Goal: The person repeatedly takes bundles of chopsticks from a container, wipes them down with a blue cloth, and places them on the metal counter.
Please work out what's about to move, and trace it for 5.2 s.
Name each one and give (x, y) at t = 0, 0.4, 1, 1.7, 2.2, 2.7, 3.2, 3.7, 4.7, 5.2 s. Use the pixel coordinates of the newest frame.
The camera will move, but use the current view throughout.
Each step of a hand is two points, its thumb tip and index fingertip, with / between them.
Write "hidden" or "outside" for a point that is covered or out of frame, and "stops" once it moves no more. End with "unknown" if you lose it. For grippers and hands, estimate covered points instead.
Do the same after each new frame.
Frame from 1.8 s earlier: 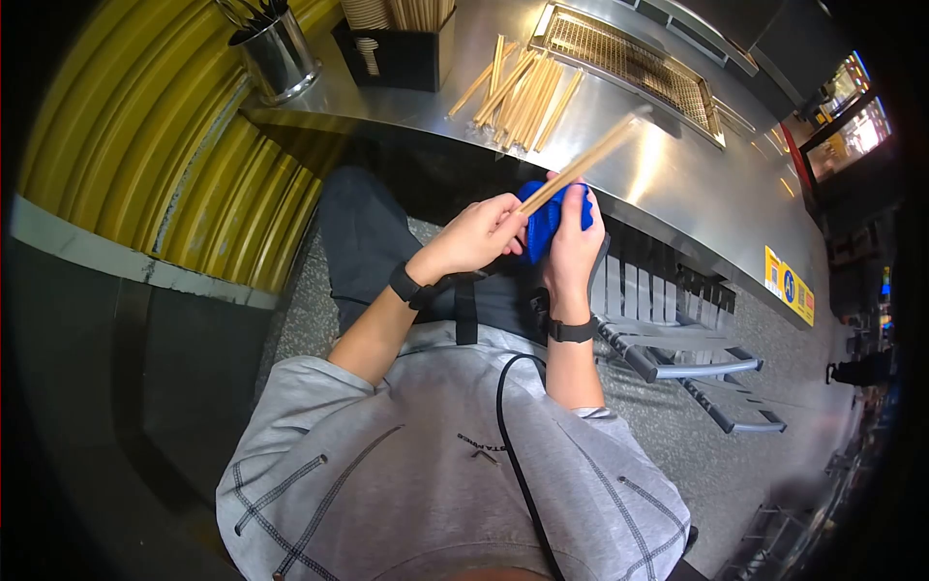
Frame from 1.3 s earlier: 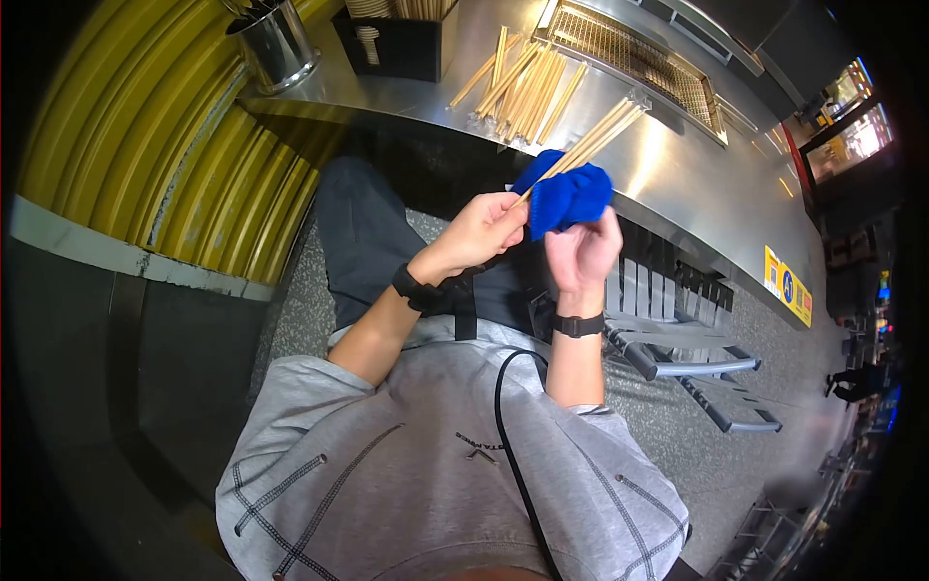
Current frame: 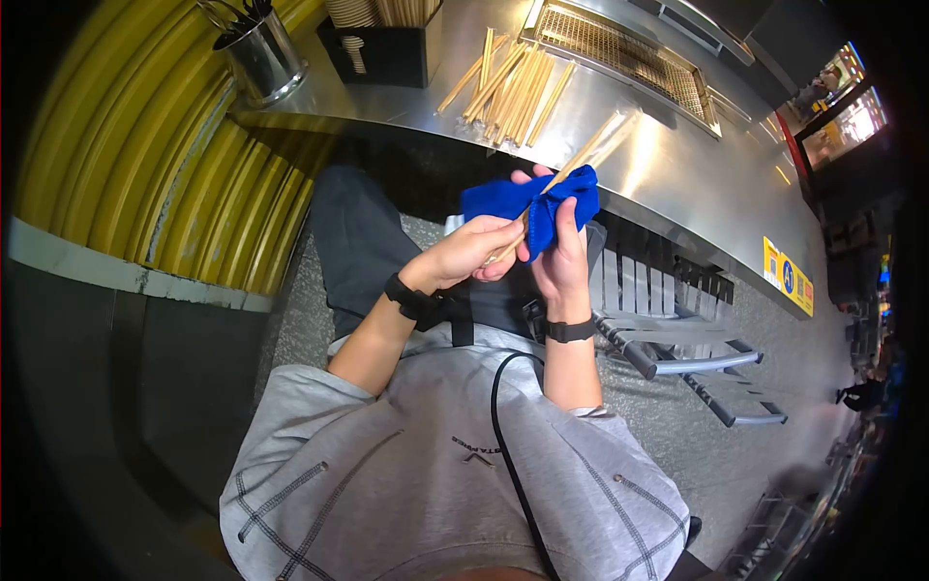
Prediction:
blue cloth: (543, 203) (573, 191) (532, 205) (567, 183) (589, 162) (475, 230) (476, 267) (499, 268) (527, 260) (526, 254)
bundle of wrapped chopsticks: (563, 177) (567, 200) (547, 194) (559, 183) (549, 195) (473, 267) (471, 259) (432, 202) (506, 74) hidden
left hand: (519, 219)/(521, 256) (532, 232)/(510, 263) (514, 216)/(510, 265) (516, 212)/(496, 256) (508, 218)/(486, 268) (462, 185)/(483, 188) (477, 216)/(479, 228) (397, 151)/(410, 159) (519, 77)/(491, 84) (393, 1)/outside
right hand: (581, 198)/(542, 170) (607, 168)/(577, 167) (553, 186)/(532, 178) (604, 167)/(566, 152) (637, 140)/(601, 129) (462, 227)/(461, 222) (461, 268)/(459, 258) (487, 269)/(483, 257) (528, 242)/(524, 245) (524, 237)/(520, 238)

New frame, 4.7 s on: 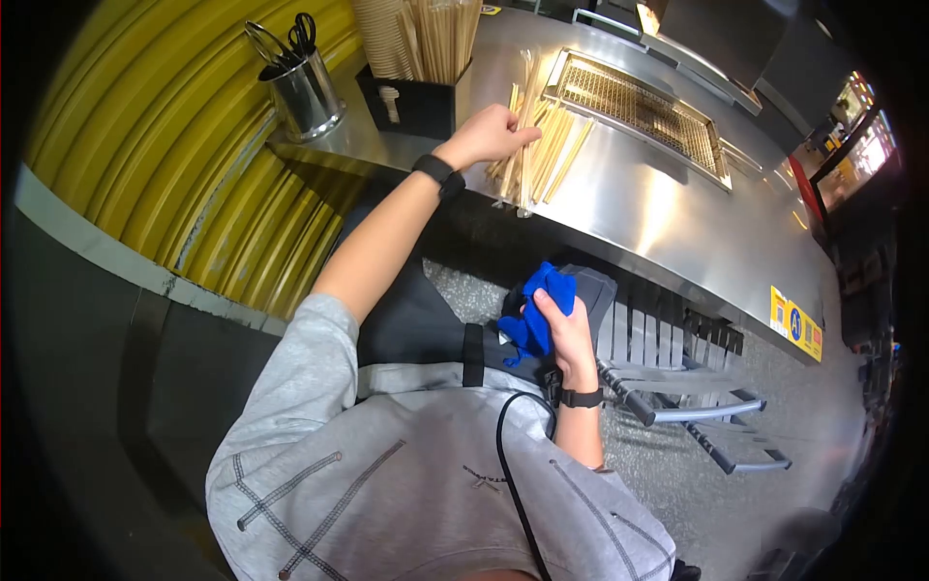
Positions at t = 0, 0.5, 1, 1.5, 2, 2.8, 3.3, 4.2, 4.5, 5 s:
blue cloth: (537, 309) (536, 304) (523, 307) (514, 306) (530, 293) (519, 287) (525, 289) (557, 267) (619, 257) (564, 263)
bundle of wrapped chopsticks: hidden hidden hidden (404, 28) outside (509, 204) (502, 234) (531, 285) (586, 256) (590, 241)
left hand: (538, 138)/(513, 143) (427, 58)/(389, 52) (432, 37)/(422, 36) (412, 29)/(408, 25) outside (518, 237)/(520, 210) (508, 244)/(510, 217) (530, 288)/(534, 276) (532, 266)/(527, 286) (533, 269)/(521, 287)
right hand: (539, 293)/(535, 295) (535, 288)/(532, 289) (519, 290)/(515, 289) (508, 292)/(504, 289) (568, 273)/(537, 257) (508, 282)/(515, 262) (510, 286)/(516, 278) (550, 257)/(558, 243) (639, 245)/(634, 230) (578, 242)/(573, 235)

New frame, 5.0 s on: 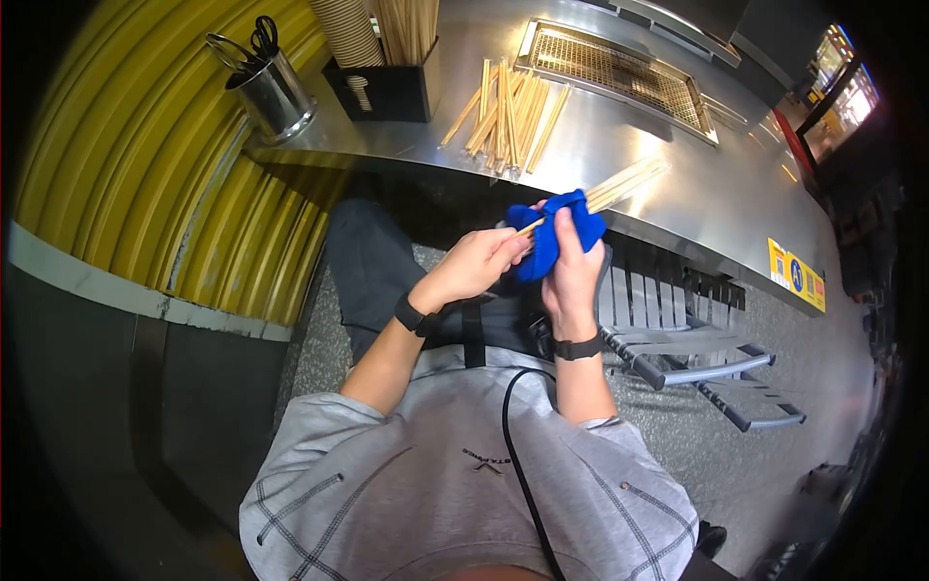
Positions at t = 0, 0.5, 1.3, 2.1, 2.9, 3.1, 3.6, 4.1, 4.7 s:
blue cloth: (553, 231) (645, 218) (617, 200) (608, 193) (544, 220) (522, 232) (465, 269) (506, 294) (482, 280)
bundle of wrapped chopsticks: (578, 206) (586, 217) (583, 224) (565, 226) (550, 181) (530, 216) (455, 237) (421, 215) (451, 230)
left hand: (522, 241)/(513, 260) (527, 245)/(515, 270) (530, 255)/(500, 286) (523, 239)/(505, 286) (504, 231)/(499, 250) (504, 253)/(501, 264) (451, 199)/(464, 193) (395, 180)/(400, 170) (439, 197)/(440, 191)
right hand: (566, 208)/(559, 201) (679, 207)/(653, 179) (665, 180)/(643, 165) (639, 170)/(619, 165) (564, 195)/(543, 181) (541, 194)/(528, 196) (450, 259)/(454, 258) (494, 286)/(490, 275) (466, 270)/(468, 264)

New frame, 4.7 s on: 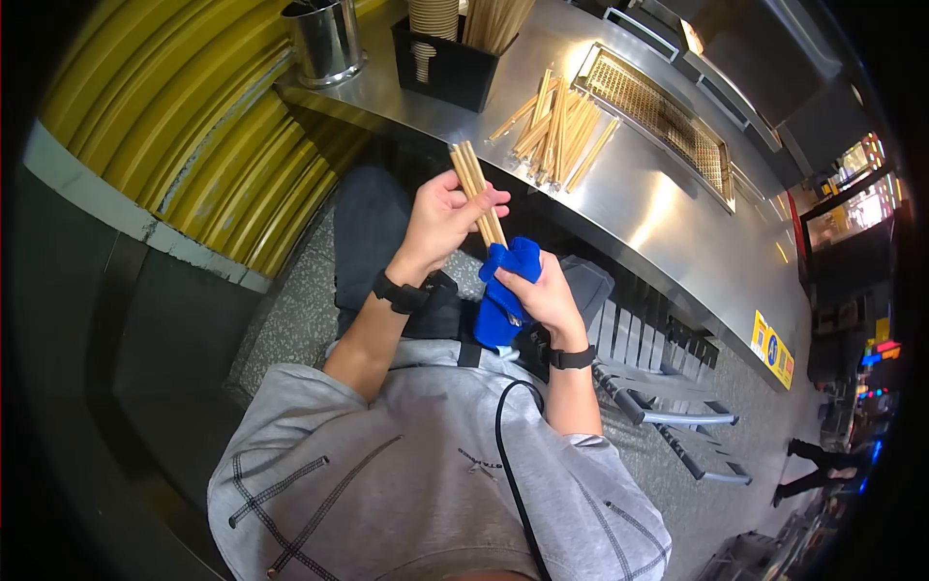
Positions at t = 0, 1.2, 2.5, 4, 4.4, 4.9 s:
blue cloth: (507, 285) (536, 298) (578, 266) (629, 248) (621, 261) (588, 243)
bundle of wrapped chopsticks: (491, 228) (551, 91) hidden hidden hidden hidden
bundle of wrapped chopsticks: hidden hidden (528, 49) (588, 256) (589, 230) (588, 242)
left hand: (492, 192)/(490, 186) (553, 116)/(533, 92) (542, 35)/(532, 17) (532, 269)/(512, 285) (533, 241)/(521, 269) (549, 263)/(519, 281)
right hand: (494, 272)/(496, 265) (538, 280)/(537, 274) (648, 275)/(604, 235) (644, 242)/(652, 226) (653, 263)/(635, 230) (599, 234)/(601, 221)

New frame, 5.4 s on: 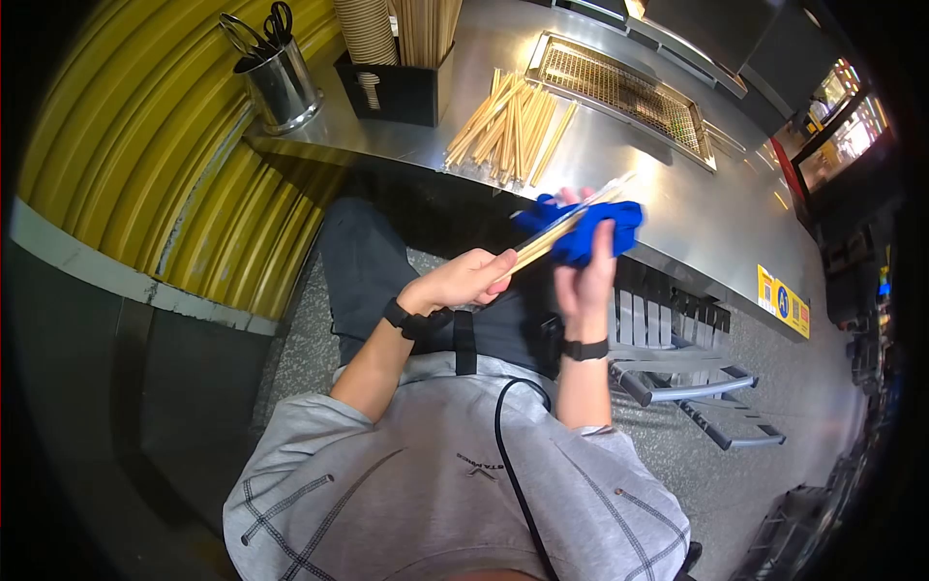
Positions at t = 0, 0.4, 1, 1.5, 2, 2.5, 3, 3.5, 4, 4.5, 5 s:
blue cloth: (588, 228) (548, 232) (590, 225) (469, 272) (486, 302) (481, 258) (470, 280) (482, 301) (502, 293) (524, 293) (536, 294)
bundle of wrapped chopsticks: (552, 235) (558, 222) (551, 235) (461, 252) (429, 230) (440, 244) (442, 256) (414, 234) (451, 190) (488, 131) hidden
left hand: (513, 255)/(487, 293) (515, 253)/(507, 283) (516, 260)/(508, 290) (459, 210)/(474, 204) (410, 185)/(426, 193) (430, 191)/(439, 204) (460, 220)/(446, 223) (395, 201)/(405, 208) (463, 223)/(475, 208) (498, 149)/(485, 154) (454, 43)/(416, 33)
right hand: (614, 220)/(585, 191) (551, 223)/(548, 210) (604, 208)/(591, 191) (459, 278)/(453, 266) (476, 310)/(472, 296) (469, 268)/(473, 225) (462, 279)/(458, 257) (466, 315)/(459, 284) (493, 287)/(491, 260) (523, 274)/(516, 262) (542, 272)/(535, 261)

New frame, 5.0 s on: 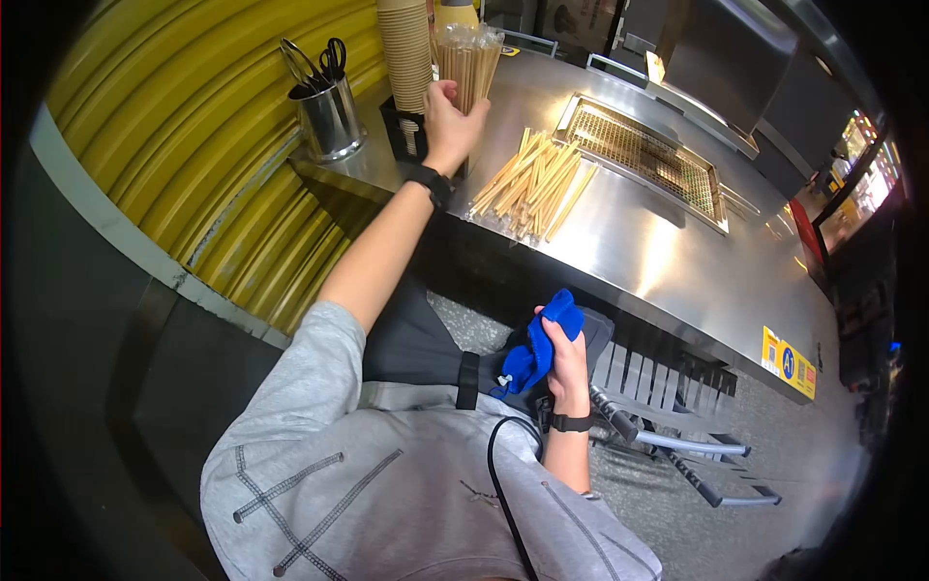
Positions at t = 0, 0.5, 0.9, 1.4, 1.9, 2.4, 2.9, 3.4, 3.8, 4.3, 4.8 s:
blue cloth: (539, 340) (532, 338) (527, 338) (521, 339) (517, 339) (521, 335) (503, 311) (524, 320) (528, 325) (555, 312) (505, 328)
bundle of wrapped chopsticks: hidden hidden hidden (444, 77) (439, 72) (425, 43) (485, 169) (487, 223) (482, 236) (481, 250) (505, 257)
left hand: (486, 103)/(455, 89) (464, 72)/(454, 75) (469, 84)/(454, 87) (457, 71)/(448, 68) (455, 60)/(442, 56) (427, 10)/(417, 8) (488, 116)/(481, 90) (493, 203)/(494, 197) (500, 243)/(503, 221) (499, 253)/(494, 243) (511, 288)/(525, 281)

